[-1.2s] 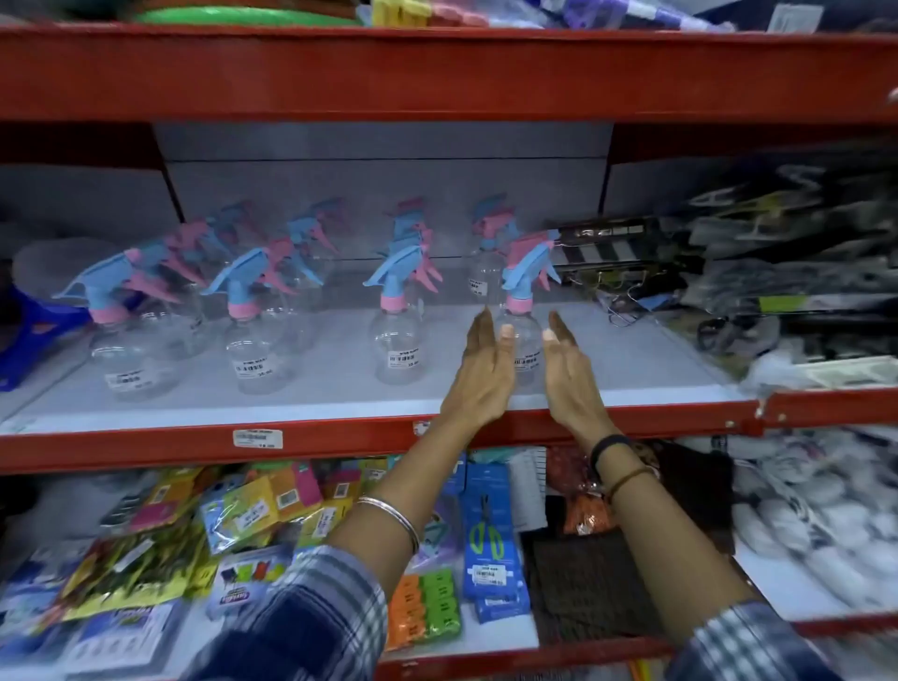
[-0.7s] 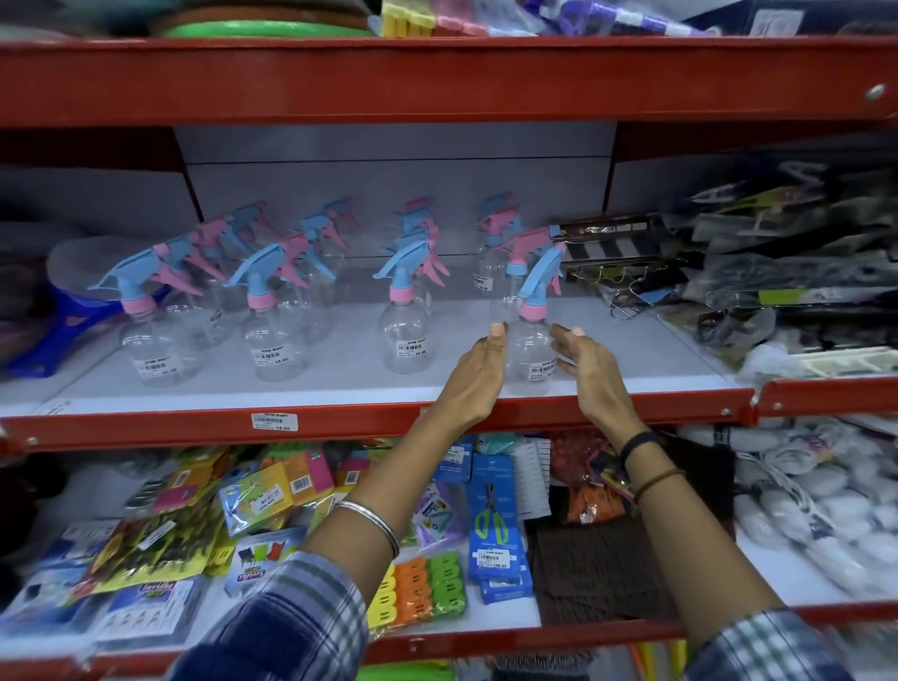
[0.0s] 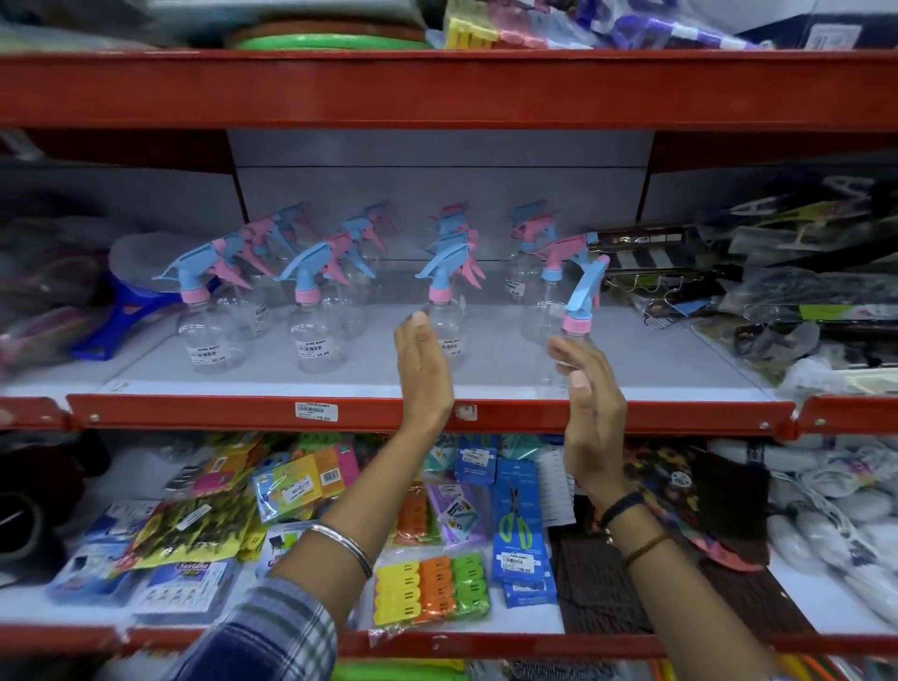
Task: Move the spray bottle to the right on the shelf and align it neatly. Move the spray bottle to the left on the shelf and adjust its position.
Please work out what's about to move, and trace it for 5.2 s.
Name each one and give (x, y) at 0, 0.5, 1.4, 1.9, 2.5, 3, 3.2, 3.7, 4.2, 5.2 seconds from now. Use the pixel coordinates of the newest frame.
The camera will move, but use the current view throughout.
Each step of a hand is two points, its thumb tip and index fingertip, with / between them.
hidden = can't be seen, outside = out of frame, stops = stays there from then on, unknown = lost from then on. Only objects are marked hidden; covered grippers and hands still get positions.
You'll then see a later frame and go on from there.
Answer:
clear spray bottle with blue and pink sprayer: (442, 310) (441, 314) (436, 338) stops
clear spray bottle with blue and pink sprayer: (313, 315) (313, 315) (313, 315) (308, 311) (289, 337) (275, 337) stops
clear spray bottle with blue and pink sprayer: (203, 313) (203, 313) (203, 313) (203, 313) (203, 313) (203, 313) (201, 313) (172, 334) (153, 335) (158, 335)
left hand: (419, 315)/(433, 307) (393, 283)/(426, 298) (304, 310)/(343, 306) (242, 281)/(295, 299) (201, 308)/(277, 326) (111, 290)/(168, 302) (100, 287)/(178, 303) (9, 300)/(145, 320) outside/(114, 339) (80, 352)/(119, 319)
right hand: (575, 368)/(550, 338) (470, 298)/(460, 308) (469, 345)/(456, 334) (298, 285)/(318, 302) (298, 312)/(303, 339) (159, 305)/(188, 308) (157, 284)/(192, 305) (135, 305)/(180, 321) (94, 298)/(183, 321) (249, 331)/(259, 324)

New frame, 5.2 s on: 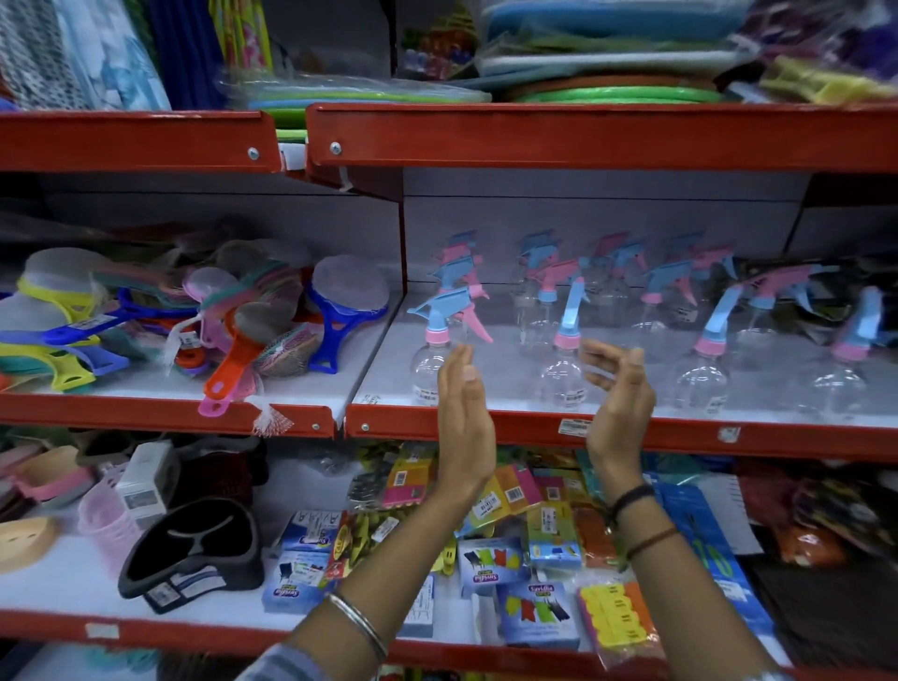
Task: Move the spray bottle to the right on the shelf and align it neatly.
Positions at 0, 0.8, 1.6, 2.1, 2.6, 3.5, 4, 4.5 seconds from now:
clear spray bottle with blue and pink sprayer: (842, 366) (842, 366) (842, 366) (842, 366) (842, 366) (842, 366) (852, 368) (888, 367)
left hand: (472, 365)/(481, 336) (554, 340)/(544, 343) (585, 360)/(560, 338) (718, 374)/(687, 369) (708, 353)/(673, 355) (879, 369)/(832, 374) (851, 350)/(816, 363) (874, 355)/(832, 358)
right hand: (639, 351)/(585, 344) (625, 348)/(587, 355) (710, 379)/(664, 361) (767, 348)/(719, 351) (796, 359)/(723, 361) outside/(851, 351) outside/(862, 369) outside

